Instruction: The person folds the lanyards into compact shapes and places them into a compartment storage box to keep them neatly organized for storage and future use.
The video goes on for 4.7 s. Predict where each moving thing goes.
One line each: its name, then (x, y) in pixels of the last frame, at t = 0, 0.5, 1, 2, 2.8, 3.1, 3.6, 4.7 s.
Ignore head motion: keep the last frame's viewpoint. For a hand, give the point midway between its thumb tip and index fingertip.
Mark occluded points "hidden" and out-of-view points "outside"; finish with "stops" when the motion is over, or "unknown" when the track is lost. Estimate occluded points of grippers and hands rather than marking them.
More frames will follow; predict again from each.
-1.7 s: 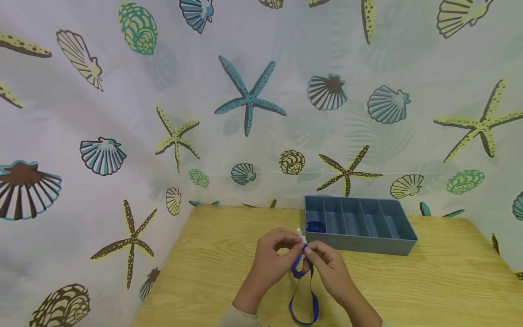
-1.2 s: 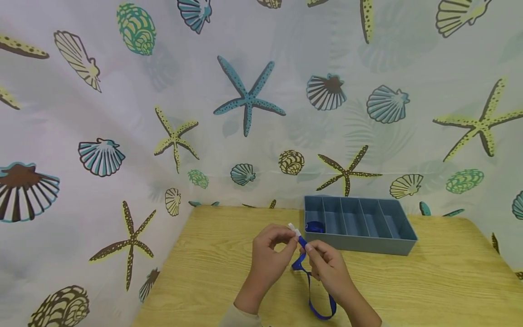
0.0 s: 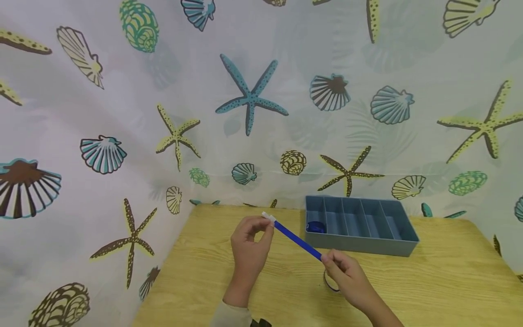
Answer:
blue lanyard with white clip: (309, 249) (313, 255) (313, 253) (312, 260) (305, 249) (305, 248) (303, 245) (307, 243)
left hand: (274, 221) (269, 219) (259, 215) (260, 214) (242, 211) (238, 211) (235, 210) (233, 210)
right hand: (323, 261) (332, 270) (334, 263) (331, 269) (349, 268) (358, 268) (370, 270) (382, 264)

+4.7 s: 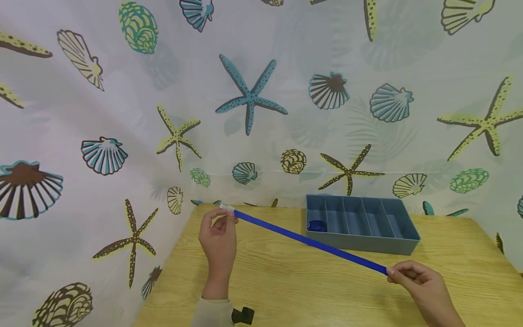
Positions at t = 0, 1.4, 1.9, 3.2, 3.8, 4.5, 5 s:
blue lanyard with white clip: (307, 242) (314, 250) (315, 254) (312, 278) (316, 266) stops
left hand: (233, 209) (239, 212) (244, 213) (293, 226) (310, 235) (312, 239) (315, 240)
right hand: (383, 263) (389, 265) (392, 253) (339, 245) (327, 242) stops

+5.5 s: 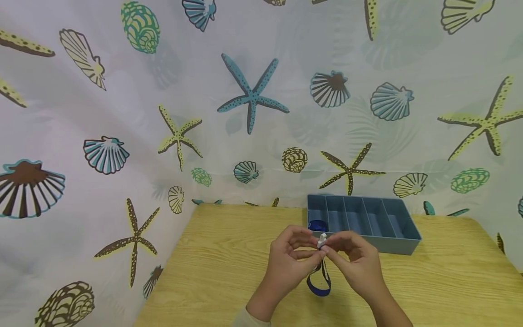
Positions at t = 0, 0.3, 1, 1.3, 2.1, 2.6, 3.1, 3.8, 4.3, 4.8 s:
blue lanyard with white clip: (320, 269) (321, 272) (316, 264) (315, 261) (300, 245) (303, 243) (303, 243) (303, 241) (302, 243) (302, 245)
left hand: (318, 240) (316, 239) (306, 229) (295, 222) (270, 213) stops
right hand: (325, 241) (323, 244) (312, 258) (316, 265) (323, 269) (332, 263) (337, 260) (335, 260) (337, 262) (339, 263)

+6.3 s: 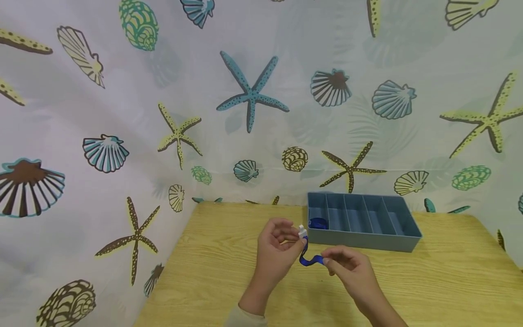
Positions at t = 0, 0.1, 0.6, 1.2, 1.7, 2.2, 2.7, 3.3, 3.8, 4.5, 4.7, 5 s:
blue lanyard with white clip: (307, 256) (308, 257) (317, 257) (298, 257) (309, 256) (314, 255) (323, 258) (314, 268) (316, 277) stops
left hand: (299, 230) (302, 231) (314, 238) (290, 222) (296, 223) (303, 230) (315, 240) (308, 235) (313, 241) stops
right hand: (322, 250) (323, 249) (325, 253) (320, 262) (313, 279) (317, 268) (320, 254) (309, 270) (308, 279) stops

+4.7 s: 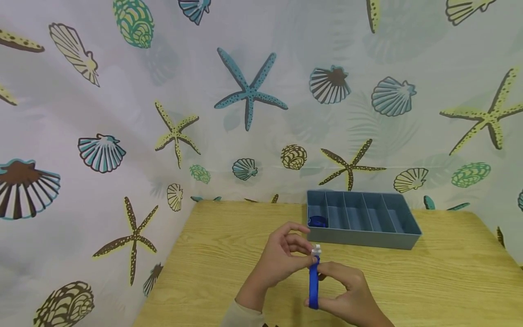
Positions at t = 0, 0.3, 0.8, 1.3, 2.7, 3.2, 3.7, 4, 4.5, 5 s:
blue lanyard with white clip: (314, 278) (314, 278) (314, 277) (310, 263) (314, 261) (309, 252) (307, 252) (306, 251) (307, 255) (310, 258)
left hand: (311, 242) (312, 242) (311, 242) (303, 233) (306, 236) (298, 229) (295, 228) (295, 228) (296, 229) (301, 232)
right hand: (308, 278) (307, 279) (311, 273) (313, 276) (314, 274) (313, 271) (315, 270) (315, 269) (313, 276) (317, 279)

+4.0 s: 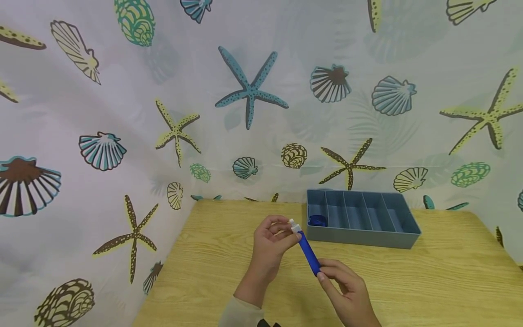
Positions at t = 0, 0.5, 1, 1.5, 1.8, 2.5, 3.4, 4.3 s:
blue lanyard with white clip: (306, 250) (307, 253) (311, 256) (309, 254) (312, 255) (315, 255) (319, 254) (319, 256)
left hand: (295, 227) (296, 228) (301, 231) (301, 233) (305, 234) (309, 239) (312, 241) (314, 242)
right hand: (315, 268) (313, 274) (317, 277) (316, 270) (319, 271) (318, 258) stops

